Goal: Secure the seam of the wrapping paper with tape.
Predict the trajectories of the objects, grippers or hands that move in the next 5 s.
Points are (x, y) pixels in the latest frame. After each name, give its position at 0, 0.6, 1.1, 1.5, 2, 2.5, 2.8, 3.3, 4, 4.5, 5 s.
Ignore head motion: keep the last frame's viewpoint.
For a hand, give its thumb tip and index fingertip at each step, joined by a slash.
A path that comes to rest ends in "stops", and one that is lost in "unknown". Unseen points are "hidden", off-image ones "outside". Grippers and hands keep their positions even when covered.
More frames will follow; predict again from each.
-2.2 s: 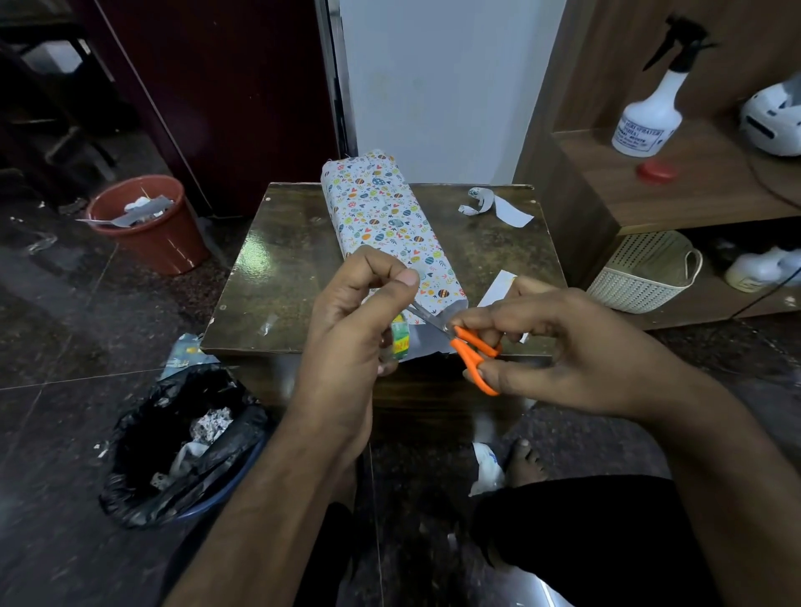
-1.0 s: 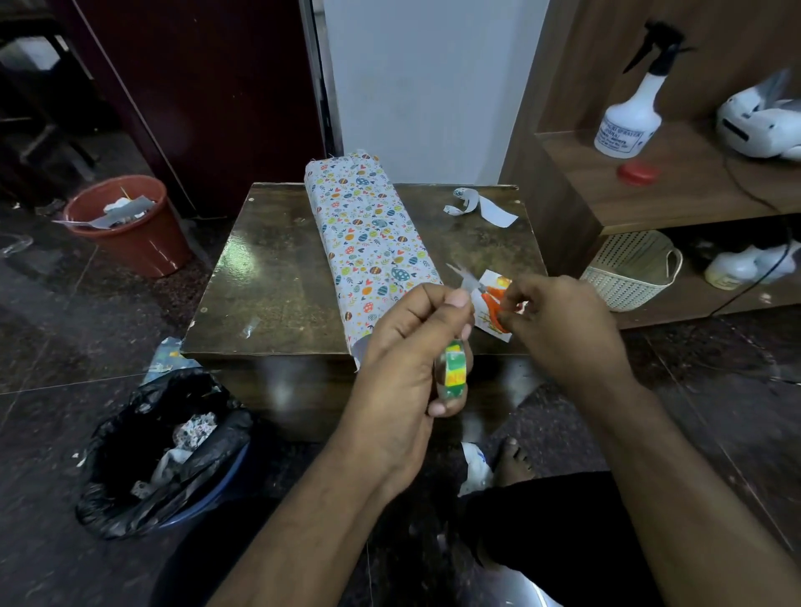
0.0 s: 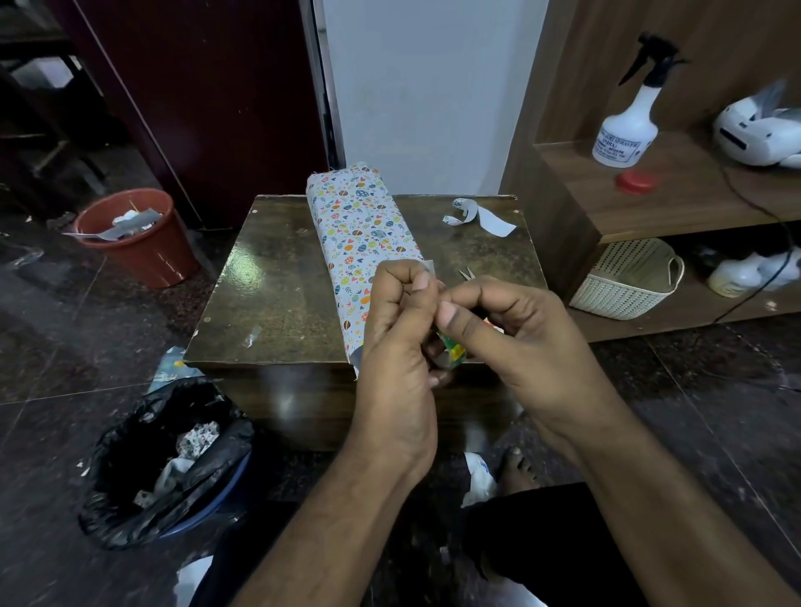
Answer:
green and yellow tape roll: (451, 348) (448, 342) (447, 351) (413, 346) (429, 281) (477, 239) (479, 245) (457, 266) stops
box in patterned wrapping paper: (363, 250) (363, 250) (363, 250) (363, 250) (363, 250) (363, 250) (363, 250) (363, 250) (363, 250) (368, 239) (372, 267)
small piece of clear tape: (427, 267) hidden hidden hidden hidden hidden (444, 159) (442, 189) (441, 222) hidden hidden
left hand: (433, 271)/(433, 289) (407, 262)/(425, 290) (401, 255)/(423, 285) (388, 260)/(401, 272) (392, 227)/(417, 231) (430, 207)/(444, 207) (442, 159)/(444, 163) (441, 230)/(440, 235) (372, 232)/(373, 239) (392, 251)/(389, 237) (398, 268)/(364, 236)
right hand: (438, 314)/(431, 318) (440, 312)/(432, 315) (456, 298)/(442, 306) (442, 324)/(428, 313) (427, 316)/(441, 312) (493, 253)/(491, 249) (482, 264)/(491, 260) (468, 225)/(456, 218) (451, 215)/(436, 228) (432, 228)/(395, 237) (447, 226)/(401, 258)

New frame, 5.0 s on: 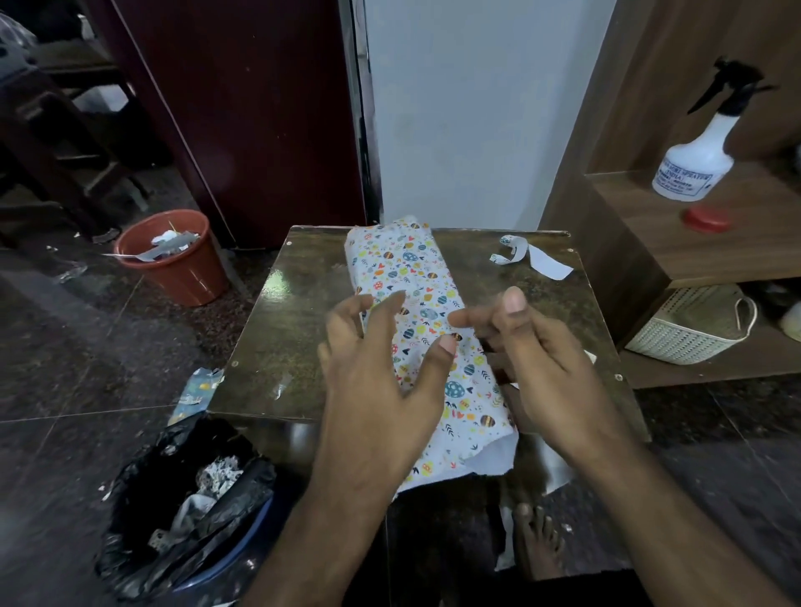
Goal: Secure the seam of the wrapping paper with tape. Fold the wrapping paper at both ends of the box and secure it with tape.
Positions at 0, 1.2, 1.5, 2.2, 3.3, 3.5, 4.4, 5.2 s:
box in patterned wrapping paper: (423, 332) (403, 336) (405, 323) (386, 336) (385, 336) (367, 336) (373, 335) (387, 333)
small piece of clear tape: hidden hidden hidden hidden hidden hidden (372, 301) (383, 325)
left hand: (454, 335)/(412, 290) (389, 327)/(366, 341) (417, 340)/(378, 293) (330, 428)/(339, 315) (339, 363)/(337, 361) (353, 347)/(346, 336) (367, 335)/(362, 295) (368, 333)/(380, 308)
right hand: (516, 289)/(454, 316) (486, 305)/(431, 328) (472, 304)/(423, 327) (457, 312)/(412, 324) (448, 285)/(418, 294) (405, 253)/(393, 261) (376, 298)/(378, 290) (395, 323)/(386, 317)

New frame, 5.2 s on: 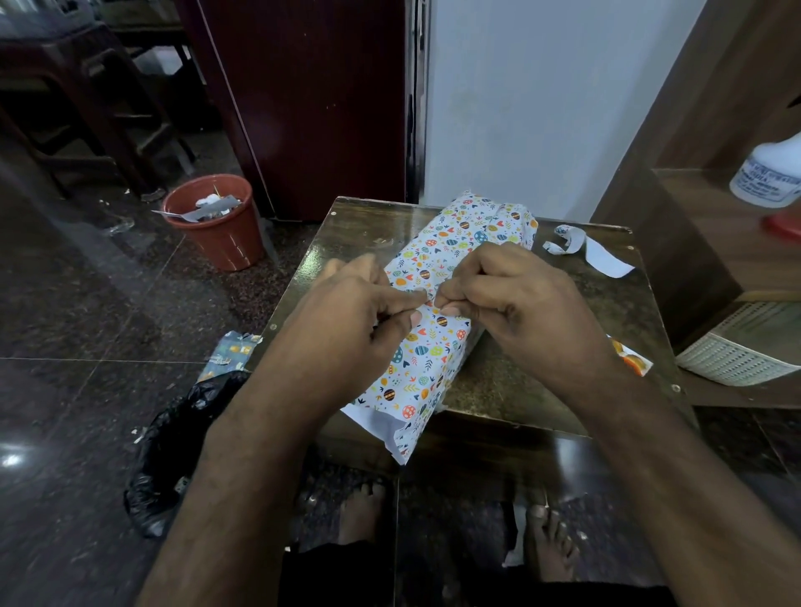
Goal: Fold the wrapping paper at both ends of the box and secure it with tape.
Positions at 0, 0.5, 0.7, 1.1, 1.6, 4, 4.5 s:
box in patterned wrapping paper: (436, 310) (431, 308) (436, 306) (411, 298) (416, 300) (529, 307) (496, 329)
left hand: (416, 308)/(430, 285) (418, 309)/(427, 286) (418, 311)/(419, 287) (372, 301)/(385, 298) (366, 273)/(403, 294) (494, 279)/(460, 201) (439, 253)/(445, 198)
right hand: (445, 301)/(435, 294) (440, 311)/(424, 295) (470, 306)/(472, 314) (441, 292)/(452, 252) (488, 262)/(435, 259) (604, 270)/(550, 223) (573, 287)/(551, 207)

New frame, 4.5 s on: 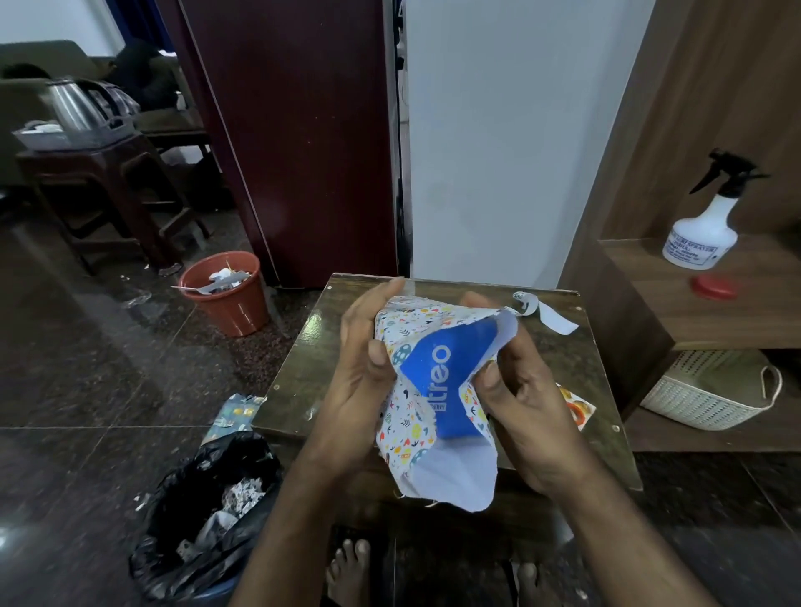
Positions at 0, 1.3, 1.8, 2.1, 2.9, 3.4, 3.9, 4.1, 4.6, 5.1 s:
box in patterned wrapping paper: (436, 382) hidden (438, 347) (446, 347) (412, 348) (452, 344) (464, 340) stops

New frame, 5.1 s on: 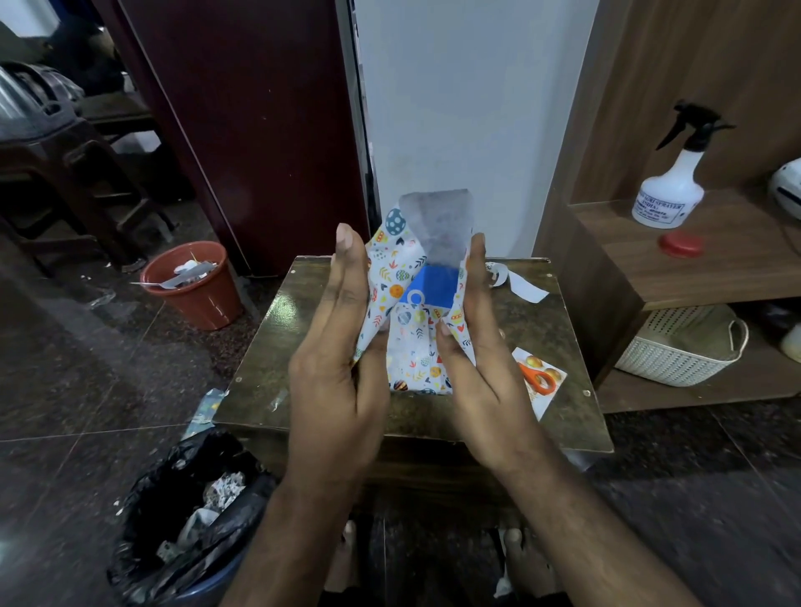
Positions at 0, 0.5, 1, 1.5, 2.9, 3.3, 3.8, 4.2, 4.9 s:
box in patterned wrapping paper: (418, 313) (414, 308) (402, 313) (405, 318) (406, 333) (398, 334) (393, 337) (392, 341) (391, 347)
left hand: (370, 321)/(349, 243) (393, 308)/(367, 239) (386, 339)/(340, 241) (376, 321)/(339, 245) (424, 347)/(325, 259) (401, 334)/(362, 284) (394, 322)/(359, 283) unknown
right hand: (436, 318)/(480, 239) (430, 337)/(433, 249) (430, 348)/(417, 254) (430, 318)/(392, 286) (443, 298)/(441, 287) (429, 311)/(441, 250) unknown

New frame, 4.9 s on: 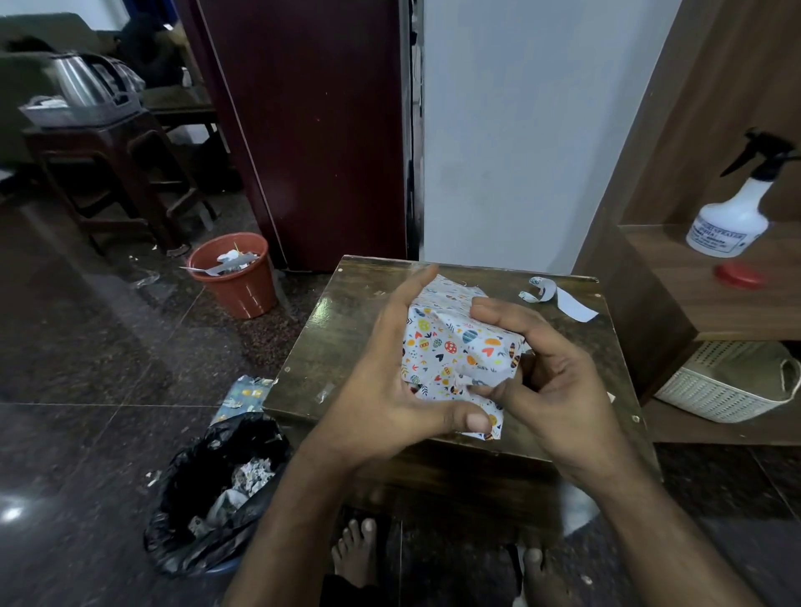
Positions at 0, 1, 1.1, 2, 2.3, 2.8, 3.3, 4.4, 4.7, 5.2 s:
box in patterned wrapping paper: (456, 354) (468, 370) (466, 373) (466, 345) (458, 340) (452, 330) (464, 338) (470, 334) (460, 330) (468, 329)
left hand: (488, 418)/(436, 287) (469, 368)/(455, 297) (467, 371)/(452, 298) (436, 365)/(447, 322) (430, 362)/(442, 320) (429, 342)/(410, 308) (468, 366)/(411, 294) (473, 361)/(466, 288) (437, 360)/(467, 332) (457, 373)/(429, 386)
right hand: (467, 379)/(475, 315) (475, 365)/(472, 300) (471, 370)/(459, 307) (428, 405)/(510, 277) (452, 406)/(480, 293) (461, 397)/(433, 352) (455, 389)/(455, 342) (448, 383)/(456, 334) (447, 382)/(484, 329) (459, 380)/(479, 297)

